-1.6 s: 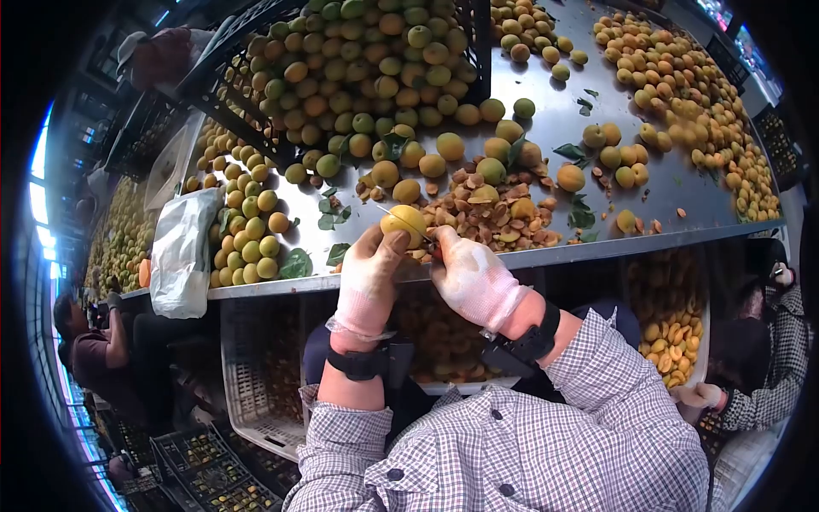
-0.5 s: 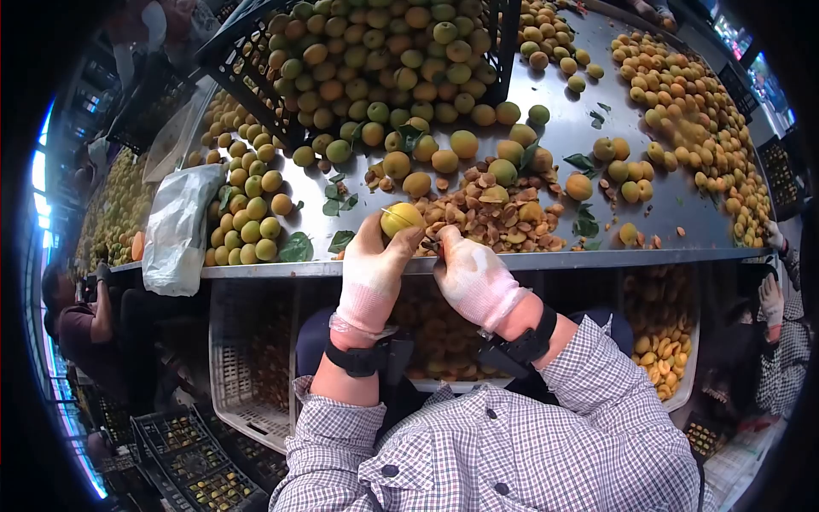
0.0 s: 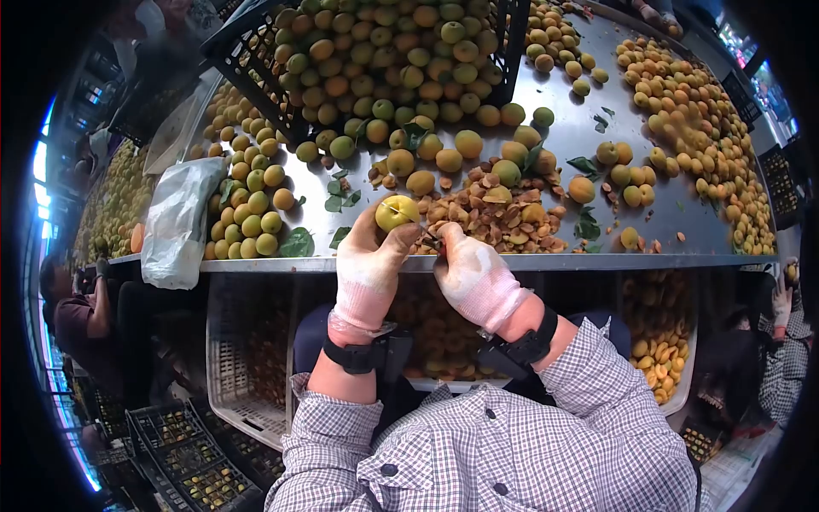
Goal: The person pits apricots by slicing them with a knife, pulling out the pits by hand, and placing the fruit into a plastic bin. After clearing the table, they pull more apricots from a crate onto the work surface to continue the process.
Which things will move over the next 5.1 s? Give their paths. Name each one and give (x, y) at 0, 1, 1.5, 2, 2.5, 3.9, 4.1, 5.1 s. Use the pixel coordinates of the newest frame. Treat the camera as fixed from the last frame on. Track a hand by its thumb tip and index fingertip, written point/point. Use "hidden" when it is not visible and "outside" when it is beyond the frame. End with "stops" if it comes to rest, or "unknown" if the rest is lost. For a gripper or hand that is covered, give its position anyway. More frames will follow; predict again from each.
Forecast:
curved knife with red handle: (426, 233) (447, 206) (414, 237) (376, 276) (399, 252) (545, 167) (545, 169) (556, 177)
yellow-green apricot: (397, 215) (431, 237) (418, 257) (407, 276) (395, 293) (448, 256) (452, 257) (451, 263)
left hand: (415, 229)/(400, 199) (419, 227)/(433, 220) (388, 239)/(408, 236) (384, 262)/(412, 273) (405, 302)/(404, 262) (440, 258)/(442, 230) (456, 268)/(456, 236) (447, 263)/(453, 239)
right hand: (438, 258)/(445, 243) (432, 221)/(441, 219) (404, 246)/(415, 248) (385, 291)/(393, 285) (383, 273)/(396, 270) (508, 165)/(490, 189) (506, 164)/(500, 190) (519, 167)/(517, 200)

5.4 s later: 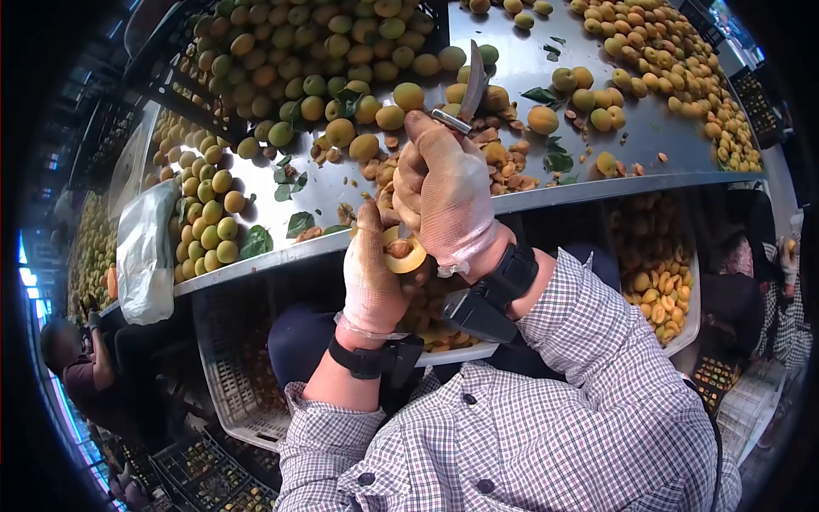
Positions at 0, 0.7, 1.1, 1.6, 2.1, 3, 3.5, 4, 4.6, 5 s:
curved knife with red handle: (466, 113) (432, 146) (471, 123) (422, 155) (465, 118) (455, 127) (359, 179) (390, 144) (438, 100) (416, 135)
yellow-green apricot: (403, 250) (398, 265) (390, 233) (390, 236) (390, 239) (391, 255) (370, 253) (349, 252) hidden hidden
left hand: (362, 208)/(400, 219) (358, 207)/(396, 199) (410, 238)/(394, 205) (411, 231)/(388, 204) (411, 229)/(378, 206) (434, 257)/(410, 211) (311, 200)/(320, 178) (356, 224)/(355, 219) (343, 123)/(323, 121) (352, 154)/(345, 136)
right hand: (422, 115)/(422, 155) (379, 154)/(386, 195) (417, 116)/(418, 169) (365, 161)/(379, 185) (421, 115)/(426, 158) (381, 144)/(406, 197) (339, 209)/(366, 195) (370, 186)/(375, 182) (430, 123)/(434, 123) (413, 158)/(416, 154)

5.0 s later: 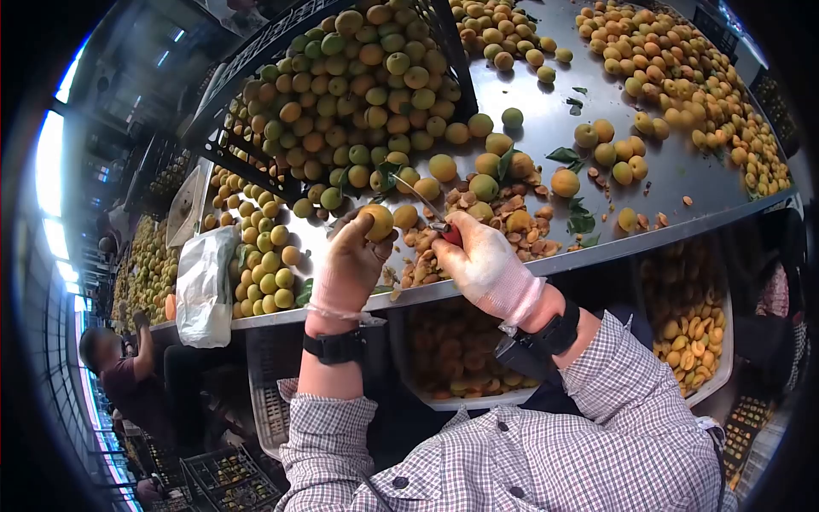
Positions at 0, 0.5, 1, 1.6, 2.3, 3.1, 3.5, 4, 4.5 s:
curved knife with red handle: (439, 220) (413, 258) (416, 257) (411, 266) (412, 280) (422, 276) (410, 274) stops
yellow-orange apricot: (375, 223) (404, 268) (401, 276) (386, 266) (390, 278) (390, 270) (382, 269) stops
left hand: (389, 231)/(384, 214) (408, 270)/(407, 257) (385, 275)/(408, 258) (364, 272)/(388, 252) (388, 292)/(364, 240) (398, 283)/(361, 241) (368, 276)/(395, 257) (376, 273)/(388, 255) (395, 279)/(375, 249)
right hand: (435, 242)/(440, 235) (428, 281)/(435, 270) (425, 282)/(427, 267) (427, 292)/(429, 278) (429, 304)/(427, 289) (435, 291)/(433, 280) (427, 296)/(426, 280) stops

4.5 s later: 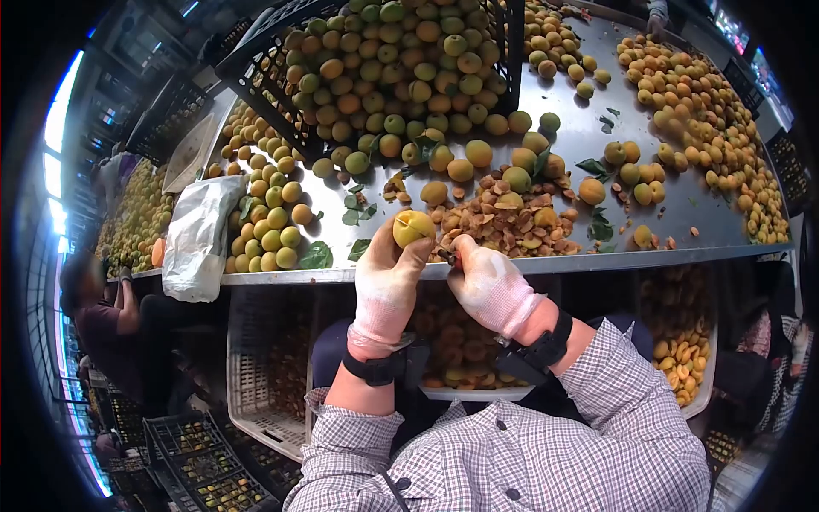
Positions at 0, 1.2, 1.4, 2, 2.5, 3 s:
curved knife with red handle: (442, 248) (457, 219) (447, 233) (461, 229) (485, 203) (498, 187)
yellow-orange apricot: (413, 230) (438, 238) (426, 243) (388, 259) (399, 273) (440, 277)
left hand: (433, 247)/(412, 214) (428, 239)/(433, 227) (423, 243)/(433, 238) (359, 241)/(405, 242) (369, 240)/(413, 248) (433, 260)/(445, 254)
right hand: (452, 272)/(458, 260) (446, 229)/(448, 229) (440, 240)/(444, 243) (435, 251)/(435, 258) (454, 235)/(439, 230) (474, 201)/(465, 210)

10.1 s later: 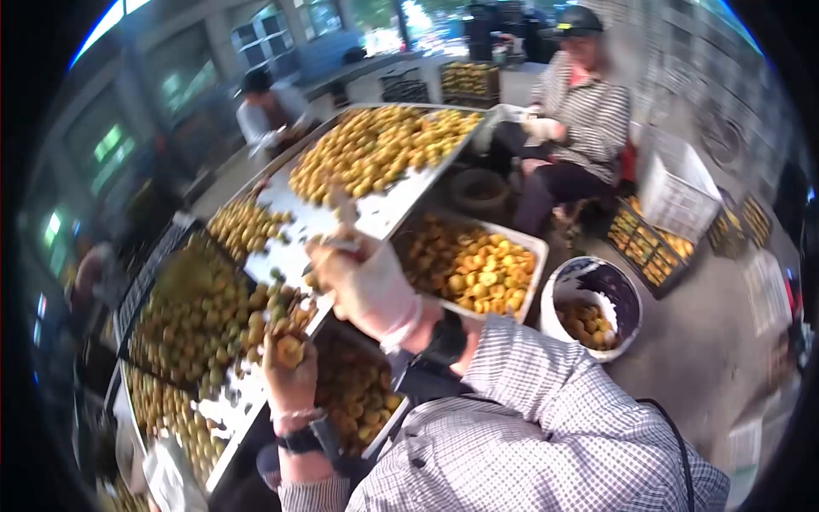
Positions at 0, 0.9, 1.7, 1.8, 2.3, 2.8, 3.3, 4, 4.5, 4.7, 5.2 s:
curved knife with red handle: (346, 230) (262, 286) (256, 308) (261, 301) (255, 351) (265, 305) (263, 302) (249, 348) (252, 326) (253, 327) (254, 315)
yellow-orange apricot: (290, 351) (277, 359) (274, 371) (276, 371) (277, 372) (279, 373) (272, 366) (267, 374) (263, 380) hidden hidden
left hand: (283, 338)/(283, 327) (287, 353)/(263, 345) (249, 363)/(268, 356) (245, 366)/(268, 359) (255, 364)/(272, 355) (250, 368)/(269, 362) (249, 359)/(265, 348) (233, 363)/(239, 357) (249, 367)/(261, 370) (303, 376)/(305, 385) (250, 348)/(242, 346)
right hand: (308, 248)/(313, 262) (246, 296)/(255, 309) (241, 325)/(252, 335) (249, 310)/(256, 324) (239, 355)/(249, 355) (254, 316)/(259, 324) (249, 312)/(253, 323) (246, 358)/(252, 364) (252, 345)/(252, 341) (257, 335)/(260, 329) (256, 322)/(263, 315)

